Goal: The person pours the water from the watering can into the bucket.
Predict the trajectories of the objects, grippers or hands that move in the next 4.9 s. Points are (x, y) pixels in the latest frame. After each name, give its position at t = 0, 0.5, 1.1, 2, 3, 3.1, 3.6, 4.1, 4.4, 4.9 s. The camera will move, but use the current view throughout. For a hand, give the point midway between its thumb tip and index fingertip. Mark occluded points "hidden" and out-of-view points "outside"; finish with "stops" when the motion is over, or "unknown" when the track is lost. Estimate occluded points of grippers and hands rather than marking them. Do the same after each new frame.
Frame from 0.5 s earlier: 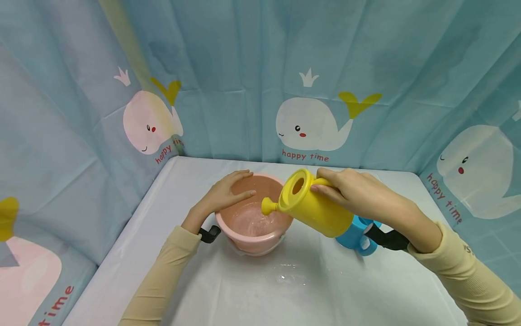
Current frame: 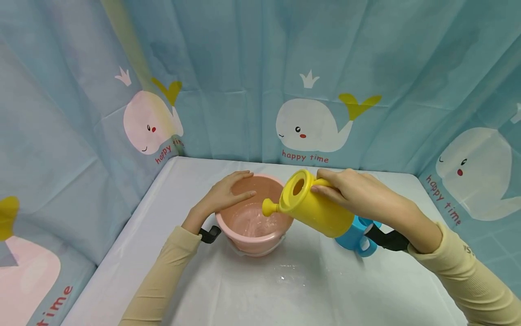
yellow watering can: (317, 204) (317, 203) (318, 201) (316, 197) (319, 196) (319, 196) (322, 195) (324, 192) stops
right hand: (315, 194) (316, 189) (314, 184) (311, 179) (311, 175) (311, 175) (311, 174) (312, 170) stops

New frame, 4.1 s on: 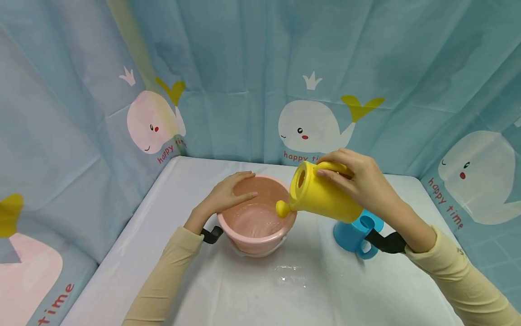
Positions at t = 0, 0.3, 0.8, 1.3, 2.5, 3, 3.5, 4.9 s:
yellow watering can: (326, 193) (327, 192) (328, 191) (329, 190) (333, 186) (335, 186) (344, 189) (351, 206)
right hand: (315, 171) (316, 169) (316, 167) (316, 166) (319, 162) (322, 162) (337, 165) (367, 189)

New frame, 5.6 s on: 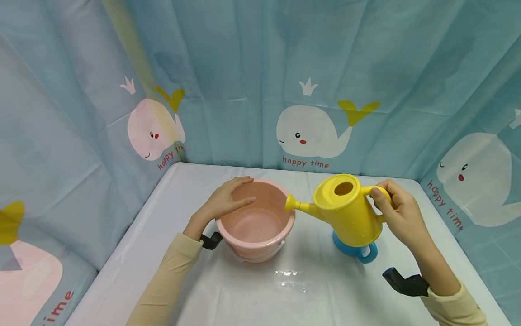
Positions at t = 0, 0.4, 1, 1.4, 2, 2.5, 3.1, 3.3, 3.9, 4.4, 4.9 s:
yellow watering can: (348, 210) (350, 208) (353, 204) (360, 195) (373, 183) (385, 179) (392, 184) (393, 186) (396, 194) (392, 200) (391, 202)
right hand: (369, 195) (375, 195) (384, 197) (391, 196) (402, 192) (414, 191) (418, 194) (418, 197) (417, 202) (411, 207) (407, 210)

